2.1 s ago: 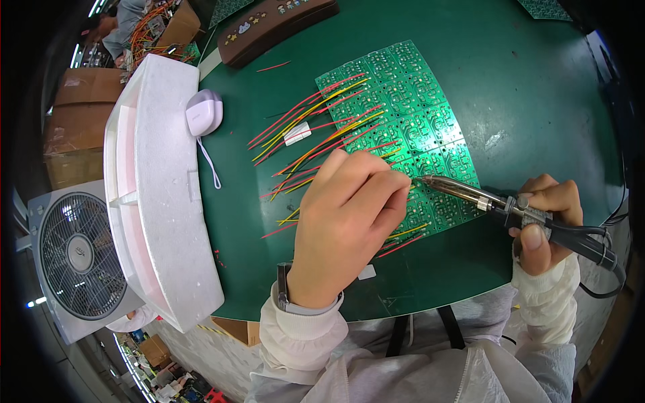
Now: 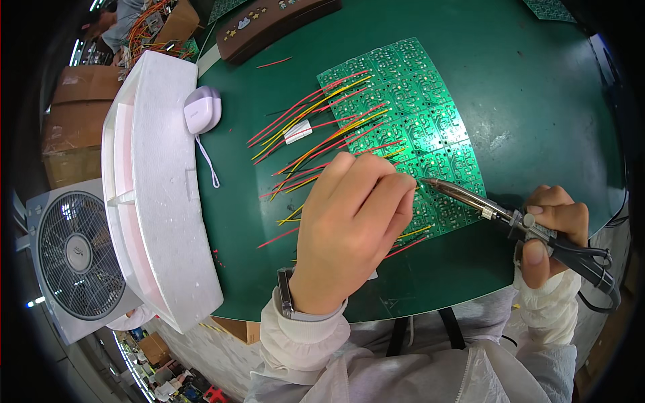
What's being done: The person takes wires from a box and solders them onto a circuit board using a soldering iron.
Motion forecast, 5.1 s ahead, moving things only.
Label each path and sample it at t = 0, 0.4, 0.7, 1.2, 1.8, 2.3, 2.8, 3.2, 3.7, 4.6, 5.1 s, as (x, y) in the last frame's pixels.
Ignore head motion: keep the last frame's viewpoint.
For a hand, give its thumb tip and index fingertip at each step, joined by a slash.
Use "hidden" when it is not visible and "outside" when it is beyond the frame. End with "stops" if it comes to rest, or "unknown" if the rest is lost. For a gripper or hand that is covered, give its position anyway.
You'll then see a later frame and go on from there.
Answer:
soldering iron with solder feeder: hidden (534, 213) (557, 175) (559, 136) (561, 132) (565, 131) (556, 138) (549, 178) (540, 211) (522, 213) (523, 213)

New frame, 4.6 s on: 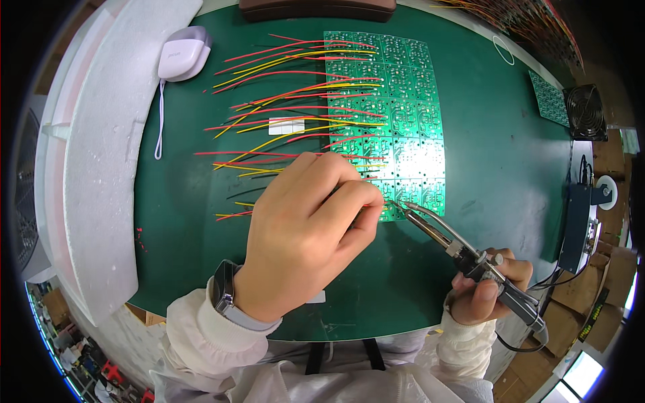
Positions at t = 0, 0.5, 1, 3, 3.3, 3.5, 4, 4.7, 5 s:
soldering iron with solder feeder: (476, 266) (476, 265) (480, 261) (482, 257) (483, 257) (506, 249) (526, 207) (517, 190) (519, 188)
left hand: (357, 205)/(367, 200) (355, 205)/(365, 199) (359, 204)/(369, 198) (364, 201)/(374, 199) (365, 202)/(374, 200) (364, 206)/(374, 200) (366, 210)/(369, 211) (363, 229)/(373, 224) (358, 327)/(370, 326)
right hand: (485, 292)/(497, 261) (485, 290)/(495, 260) (491, 283)/(496, 256) (494, 281)/(506, 252) (496, 280)/(508, 254) (516, 282)/(525, 243) (529, 224)/(529, 205) (521, 191)/(512, 186) (521, 191)/(513, 186)

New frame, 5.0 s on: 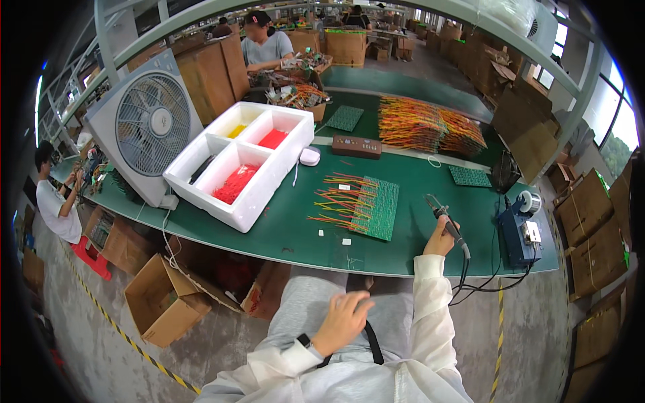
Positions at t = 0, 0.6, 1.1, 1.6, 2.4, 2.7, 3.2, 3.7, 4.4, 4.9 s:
soldering iron with solder feeder: (444, 218) (446, 216) (449, 219) (452, 216) (440, 232) (429, 236) (435, 245) (437, 233) (424, 200) (418, 219)
green circuit board panel with wires: (376, 208) (376, 208) (376, 208) (376, 208) (376, 208) (376, 208) (376, 208) (376, 208) (373, 224) (376, 220)
short red wire: hidden hidden hidden hidden hidden hidden hidden (347, 183) (369, 193) (381, 202)
left hand: (363, 313)/(370, 300) (317, 322)/(310, 323) (310, 347)/(305, 351) (306, 350)/(299, 356) (305, 297)/(303, 296) (225, 178)/(226, 172) (227, 184)/(226, 182) (342, 185)/(342, 182) (366, 196)/(368, 191) (375, 204)/(375, 199)
right hand: (443, 216)/(444, 221) (445, 216)/(446, 220) (449, 218)/(449, 220) (451, 216)/(454, 219) (441, 238)/(445, 235) (432, 243)/(436, 238) (434, 253)/(442, 248) (437, 241)/(444, 237) (426, 203)/(431, 202) (417, 217)/(428, 220)

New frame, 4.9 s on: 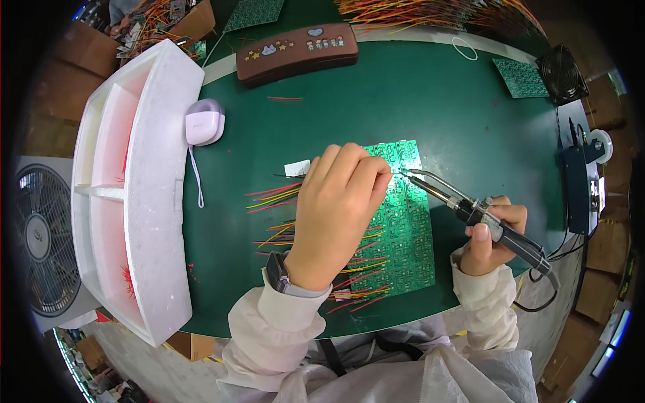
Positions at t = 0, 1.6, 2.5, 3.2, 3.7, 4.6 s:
left hand: (378, 177)/(377, 172) (367, 178)/(366, 174) stops
right hand: (477, 221)/(492, 208) (462, 222)/(480, 210) (460, 224)/(477, 206) (451, 231)/(477, 209) (456, 232)/(483, 211) (481, 227)/(502, 210)

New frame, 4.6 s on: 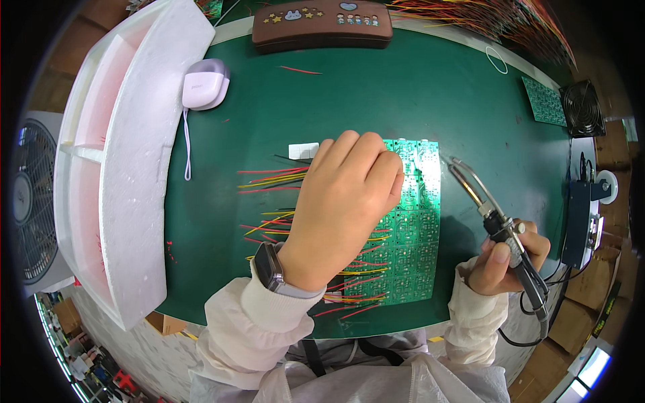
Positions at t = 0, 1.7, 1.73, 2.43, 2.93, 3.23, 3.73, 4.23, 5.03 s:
soldering iron with solder feeder: (502, 230) (522, 193) (520, 193) (493, 247) (488, 258) (486, 261) stops
short red wire: hidden (255, 238) (322, 245) (403, 207) (403, 208) (396, 211) (388, 209) stops
left hand: (379, 175)/(385, 174) (166, 243)/(165, 232) (248, 249)/(248, 238) (389, 220)/(396, 208) (385, 211)/(391, 205) (383, 212)/(390, 207) (379, 210)/(385, 205) stops
right hand: (495, 245)/(516, 231) (514, 198)/(523, 188) (512, 198)/(522, 188) (492, 259)/(507, 245) (485, 268)/(501, 251) (481, 269)/(499, 253) (475, 268)/(497, 252) (476, 268)/(497, 252) (469, 269)/(497, 253)

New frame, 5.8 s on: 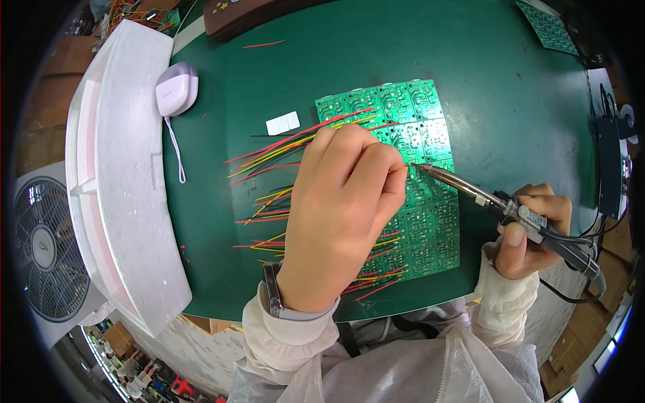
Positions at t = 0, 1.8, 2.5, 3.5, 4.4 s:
soldering iron with solder feeder: (519, 215) (517, 215) (552, 176) (538, 168) (533, 152)
green circuit board panel with wires: (395, 179) (395, 179) (395, 179) (395, 179) (397, 148)
right hand: (506, 226)/(528, 199) (514, 230)/(534, 203) (562, 199)/(560, 177) (539, 188)/(547, 167) (523, 165)/(540, 150)

